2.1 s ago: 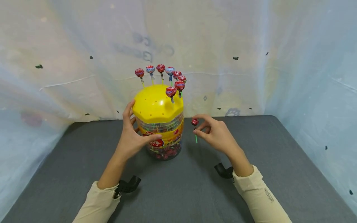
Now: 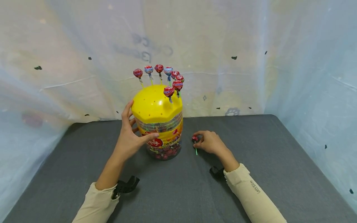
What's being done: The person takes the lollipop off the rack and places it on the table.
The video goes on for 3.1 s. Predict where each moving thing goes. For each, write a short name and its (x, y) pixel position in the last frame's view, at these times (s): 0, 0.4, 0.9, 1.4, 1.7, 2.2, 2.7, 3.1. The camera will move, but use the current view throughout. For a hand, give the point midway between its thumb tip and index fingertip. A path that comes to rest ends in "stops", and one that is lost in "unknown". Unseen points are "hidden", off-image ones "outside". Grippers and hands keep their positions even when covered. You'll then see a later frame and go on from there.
right hand: (191, 141) (191, 138) (182, 123) (181, 123) (180, 126) (181, 123) (169, 109) (161, 104)

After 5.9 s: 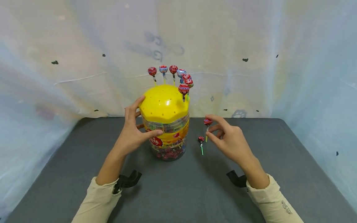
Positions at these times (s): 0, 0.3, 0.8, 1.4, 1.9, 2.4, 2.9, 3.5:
red lollipop with yellow stick: (208, 125) (210, 125) (211, 130) (212, 135) (212, 139) (211, 141) (211, 138) (211, 138)
left hand: (150, 113) (150, 113) (150, 113) (149, 114) (149, 113) (149, 113) (147, 115) (157, 117)
right hand: (204, 126) (206, 128) (208, 131) (209, 136) (209, 140) stops

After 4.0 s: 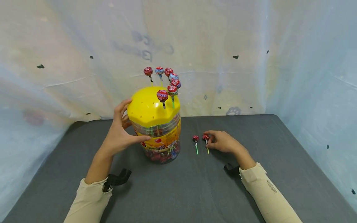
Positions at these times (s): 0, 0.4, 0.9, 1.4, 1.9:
left hand: (137, 118) (139, 113) (143, 115) (141, 117) (138, 119)
right hand: (203, 140) (203, 140) (205, 136) (190, 114) (164, 106)

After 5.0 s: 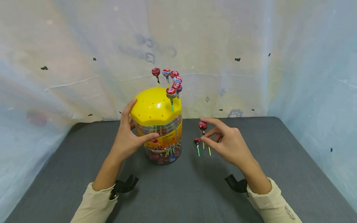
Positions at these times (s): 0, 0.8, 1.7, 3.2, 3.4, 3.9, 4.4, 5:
red and purple lollipop with yellow stick: (203, 128) (206, 127) (209, 129) (216, 136) (217, 137) (218, 140) stops
right hand: (199, 131) (202, 130) (205, 131) (214, 138) (215, 138) (216, 141) stops

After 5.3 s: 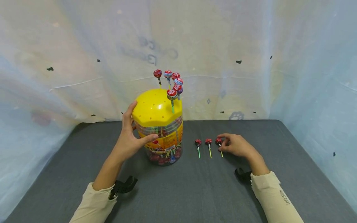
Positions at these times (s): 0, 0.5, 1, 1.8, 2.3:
right hand: (217, 144) (217, 141) (212, 134) (190, 118) (171, 104)

